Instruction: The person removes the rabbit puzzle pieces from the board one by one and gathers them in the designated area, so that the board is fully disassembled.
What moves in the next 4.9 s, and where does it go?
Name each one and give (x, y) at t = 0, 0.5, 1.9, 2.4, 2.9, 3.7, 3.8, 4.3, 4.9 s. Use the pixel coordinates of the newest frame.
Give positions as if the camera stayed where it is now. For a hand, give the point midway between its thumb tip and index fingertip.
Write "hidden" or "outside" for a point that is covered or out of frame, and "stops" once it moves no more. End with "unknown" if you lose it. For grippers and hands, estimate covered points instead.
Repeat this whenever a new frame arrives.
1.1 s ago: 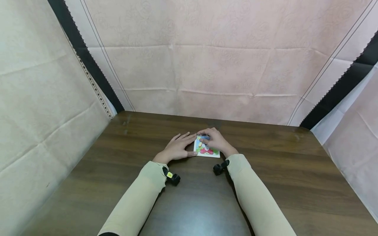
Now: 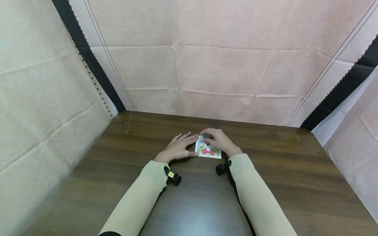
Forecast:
light blue and green corner puzzle piece: (202, 138) (202, 138) (202, 138) (203, 137) (205, 135) (224, 138) (226, 139) (230, 142) (228, 142)
right hand: (200, 138) (200, 137) (200, 136) (201, 136) (203, 133) (223, 135) (224, 136) (228, 138) (227, 140)

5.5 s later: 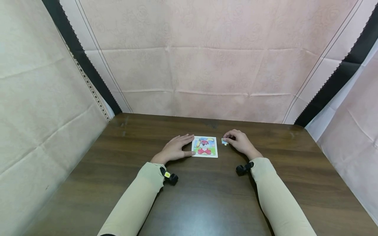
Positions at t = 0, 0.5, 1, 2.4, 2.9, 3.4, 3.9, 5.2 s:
blue and red edge puzzle piece: (204, 140) (204, 140) (204, 140) (205, 140) (205, 140) (206, 139) (206, 137) (211, 136)
right hand: (222, 139) (222, 137) (202, 138) (201, 140) (203, 139) (203, 138) (204, 137) (210, 135)

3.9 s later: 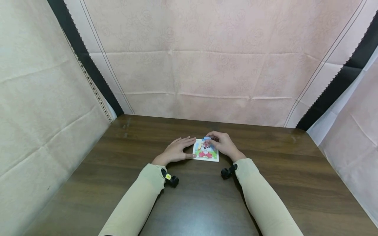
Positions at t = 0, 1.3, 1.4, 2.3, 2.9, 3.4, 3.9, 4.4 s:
blue and red edge puzzle piece: (207, 140) (213, 138) (216, 138) (235, 144) stops
right hand: (205, 139) (212, 137) (214, 137) (234, 142) (234, 142) (234, 143) (234, 142) (236, 138)

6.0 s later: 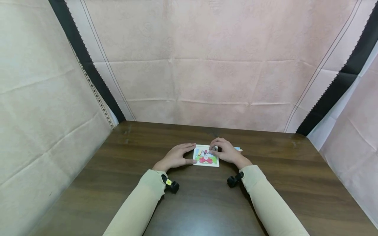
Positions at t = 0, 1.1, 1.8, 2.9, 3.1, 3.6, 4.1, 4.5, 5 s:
blue and yellow corner puzzle piece: (213, 149) (212, 148) (213, 148) (214, 146) (214, 148) (215, 148) (221, 144) (234, 144) (247, 148)
right hand: (208, 151) (208, 148) (209, 150) (210, 148) (209, 149) (211, 150) (218, 143) (231, 142) (244, 146)

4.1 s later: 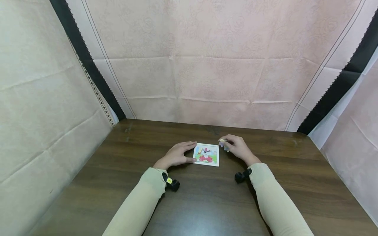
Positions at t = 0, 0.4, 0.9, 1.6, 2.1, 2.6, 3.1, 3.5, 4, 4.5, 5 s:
blue and yellow corner puzzle piece: (222, 142) (235, 142) (248, 147) (248, 149) stops
right hand: (219, 142) (232, 141) (245, 144) (245, 146) (245, 147) (245, 147) (245, 147) (245, 147) (246, 144) (246, 144) (239, 144)

